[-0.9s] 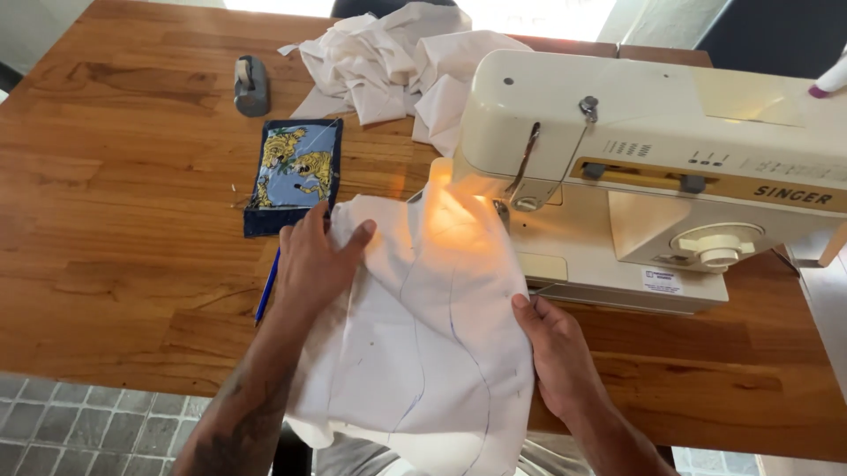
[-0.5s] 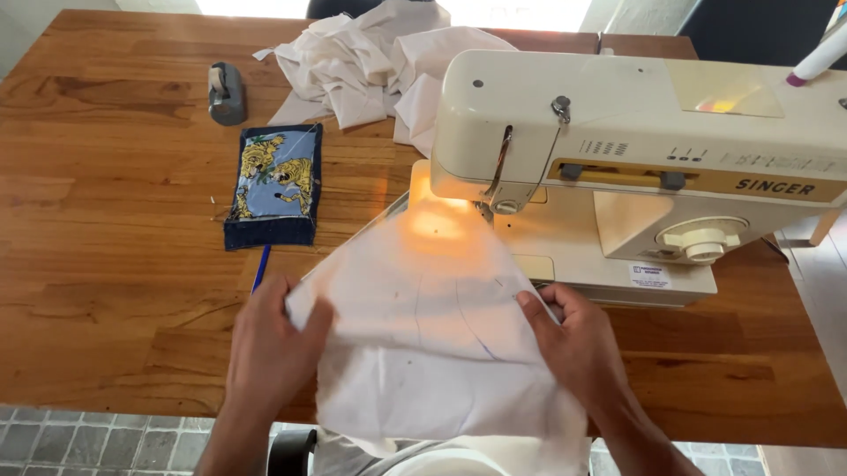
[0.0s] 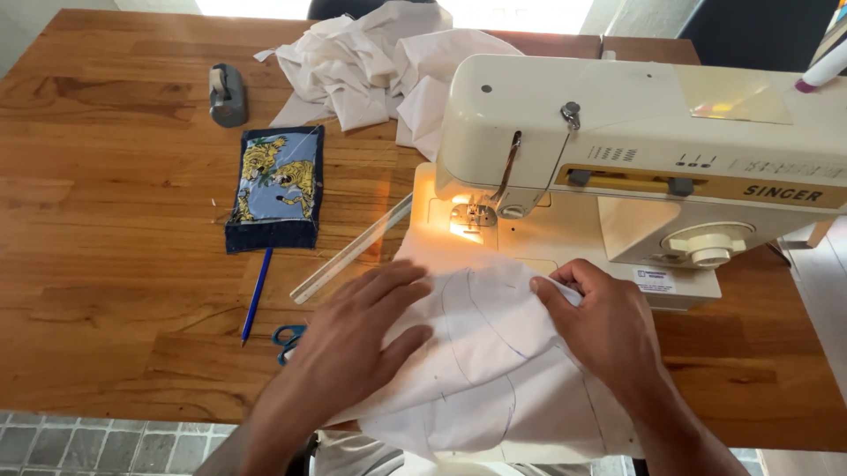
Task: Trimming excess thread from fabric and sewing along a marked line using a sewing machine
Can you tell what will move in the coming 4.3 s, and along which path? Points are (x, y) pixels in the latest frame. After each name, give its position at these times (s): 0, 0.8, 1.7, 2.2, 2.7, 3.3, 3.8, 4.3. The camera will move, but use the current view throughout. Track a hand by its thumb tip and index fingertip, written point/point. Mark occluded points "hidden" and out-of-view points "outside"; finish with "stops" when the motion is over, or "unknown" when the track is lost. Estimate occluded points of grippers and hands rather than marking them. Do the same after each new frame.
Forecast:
white fabric with blue marked lines: (476, 357) (476, 345) (462, 344) (460, 353) (471, 354) (485, 359) (552, 341) (524, 335)
left hand: (429, 326)/(426, 287) (451, 263)/(455, 248) (459, 267)/(444, 264) (466, 280)/(451, 270) (460, 283)/(452, 273) (458, 292)/(457, 278) (451, 278)/(443, 258) (427, 229)/(419, 208)
right hand: (539, 283)/(554, 299) (540, 287)/(564, 289) (534, 289)/(544, 268) (494, 285)/(491, 281) (545, 307)/(548, 284) (609, 338)/(610, 362) (577, 261)/(574, 261) (507, 271)/(497, 245)

